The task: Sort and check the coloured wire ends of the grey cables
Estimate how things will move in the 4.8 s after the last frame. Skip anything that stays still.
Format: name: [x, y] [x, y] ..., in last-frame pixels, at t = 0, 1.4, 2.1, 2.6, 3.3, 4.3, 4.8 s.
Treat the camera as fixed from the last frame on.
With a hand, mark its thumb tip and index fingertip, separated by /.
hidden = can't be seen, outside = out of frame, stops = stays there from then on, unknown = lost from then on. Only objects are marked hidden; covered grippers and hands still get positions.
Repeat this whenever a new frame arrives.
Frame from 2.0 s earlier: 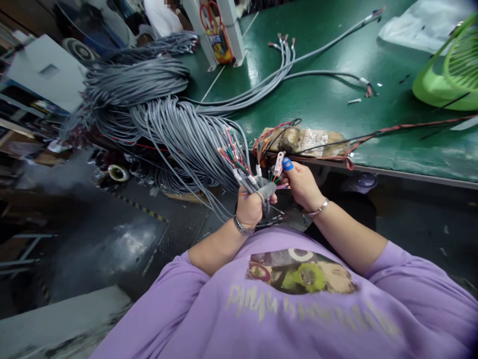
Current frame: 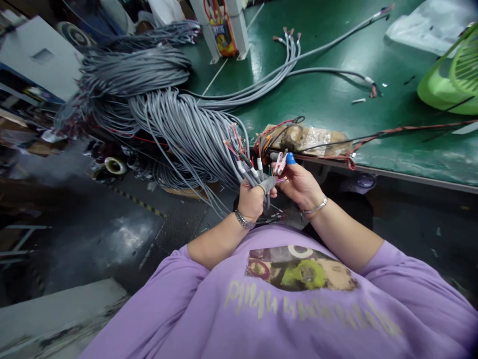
bunch of grey cables with coloured wire ends: [252, 177] [254, 184] [244, 184] [251, 185] [253, 185] [245, 183] [248, 183]
left hand: [280, 175]/[270, 184] [278, 193]/[274, 199] [269, 187]/[266, 195] [273, 191]/[272, 199] [278, 192]/[272, 198] [270, 184]/[266, 193] [272, 186]/[267, 195]
right hand: [289, 146]/[275, 160] [278, 193]/[281, 192] [273, 188]/[278, 191] [266, 185]/[272, 187] [267, 182]/[274, 186] [271, 191]/[277, 192] [276, 182]/[280, 184]

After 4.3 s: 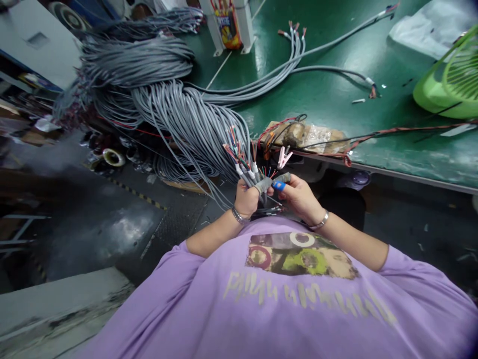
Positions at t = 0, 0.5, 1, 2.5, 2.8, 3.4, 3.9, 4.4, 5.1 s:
bunch of grey cables with coloured wire ends: [249, 177] [251, 177] [252, 178] [255, 167] [258, 165] [258, 167] [255, 168] [258, 167] [253, 170]
left hand: [273, 178]/[267, 186] [274, 180]/[269, 189] [276, 184]/[269, 193] [280, 177]/[270, 182] [283, 175]/[273, 180] [281, 178]/[271, 182] [280, 175]/[271, 181] [282, 174]/[273, 181] [280, 171]/[271, 179]
right hand: [273, 184]/[278, 185] [278, 176]/[281, 178] [279, 173]/[279, 178] [290, 150]/[282, 164] [297, 141]/[279, 159] [299, 139]/[277, 156] [291, 142]/[278, 158] [294, 141]/[278, 159] [291, 144]/[279, 156]

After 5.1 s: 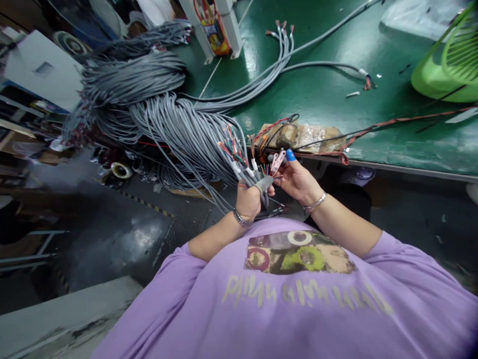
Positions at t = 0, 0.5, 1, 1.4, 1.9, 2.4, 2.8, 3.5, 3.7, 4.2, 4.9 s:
left hand: [274, 175]/[267, 183] [277, 177]/[268, 185] [271, 174]/[263, 182] [272, 172]/[266, 180] [271, 176]/[264, 184] [277, 188]/[271, 194] [271, 181]/[265, 191] [278, 173]/[271, 185] [278, 176]/[271, 185] [272, 179]/[267, 189] [267, 175]/[262, 185]
right hand: [285, 146]/[274, 159] [289, 144]/[275, 160] [281, 148]/[277, 162] [285, 145]/[275, 159] [292, 147]/[276, 167] [270, 184]/[275, 183] [284, 164]/[280, 174] [290, 142]/[270, 163] [288, 142]/[271, 161] [291, 163]/[278, 178] [285, 168]/[282, 176]

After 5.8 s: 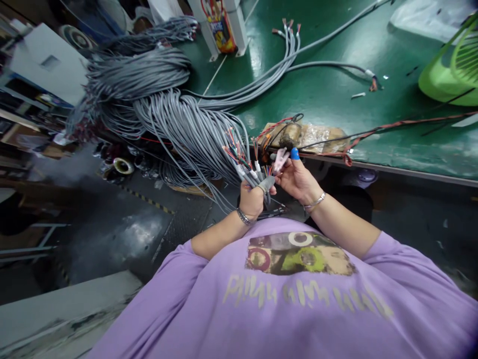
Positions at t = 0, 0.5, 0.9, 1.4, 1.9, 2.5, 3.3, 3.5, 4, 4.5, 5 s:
bunch of grey cables with coloured wire ends: [251, 176] [246, 174] [251, 173] [253, 176] [247, 180] [259, 184] [204, 180] [229, 174] [252, 184] [241, 182] [240, 180]
single grey cable: hidden hidden hidden hidden hidden [277, 180] [293, 187] [277, 199] hidden hidden hidden
left hand: [276, 175]/[269, 185] [274, 171]/[267, 180] [279, 170]/[270, 180] [278, 173]/[270, 183] [273, 178]/[269, 184] [288, 199]/[281, 193] [229, 185]/[232, 189] [256, 177]/[256, 182] [276, 189]/[267, 195] [266, 183]/[264, 190] [264, 181]/[260, 192]
right hand: [296, 144]/[278, 160] [285, 146]/[279, 159] [294, 145]/[283, 163] [290, 141]/[277, 155] [293, 149]/[287, 166] [285, 187]/[281, 180] [318, 169]/[319, 172] [290, 188]/[288, 186] [275, 189]/[277, 186] [269, 184]/[278, 187] [283, 179]/[283, 187]

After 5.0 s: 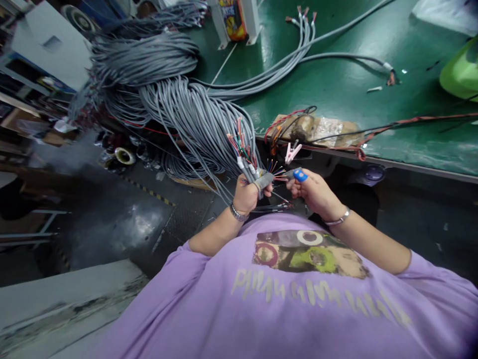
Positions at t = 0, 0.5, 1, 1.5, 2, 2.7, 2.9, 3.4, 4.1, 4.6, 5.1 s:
bunch of grey cables with coloured wire ends: [249, 172] [257, 173] [258, 172] [260, 166] [265, 163] [265, 162] [265, 163] [263, 168] stops
left hand: [274, 173]/[268, 184] [281, 180]/[273, 192] [281, 181]/[271, 192] [283, 177]/[274, 184] [290, 175]/[277, 183] [289, 175]/[279, 182] [289, 177]/[277, 184] [289, 173]/[281, 184] [290, 173]/[281, 185] [284, 171]/[278, 181] [286, 170]/[278, 183]
right hand: [294, 172]/[291, 181] [278, 178]/[282, 177] [284, 170]/[291, 175] [302, 139]/[286, 158] [300, 135]/[286, 151] [300, 136]/[286, 149] [306, 135]/[281, 148] [301, 137]/[287, 152] [303, 135]/[289, 151] [299, 138]/[287, 152] [301, 133]/[286, 150]

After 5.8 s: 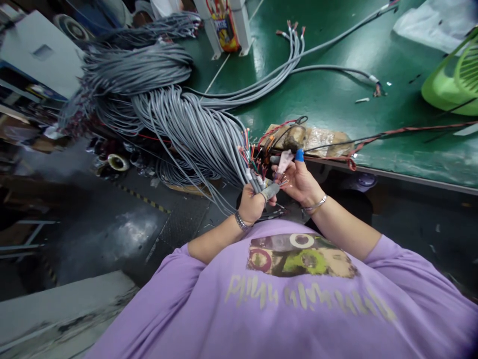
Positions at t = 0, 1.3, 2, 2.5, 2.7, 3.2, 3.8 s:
bunch of grey cables with coloured wire ends: [255, 182] [256, 178] [249, 180] [254, 180] [254, 182] [252, 185] [266, 189]
left hand: [282, 185]/[273, 194] [280, 180]/[273, 190] [276, 182]/[270, 193] [278, 179]/[272, 189] [279, 181]/[272, 189] [276, 186]/[271, 194] [292, 199]/[276, 203]
right hand: [297, 144]/[280, 162] [291, 145]/[281, 159] [290, 150]/[279, 160] [294, 143]/[280, 160] [292, 144]/[280, 158] [296, 155]/[278, 172] [277, 185]/[277, 186]

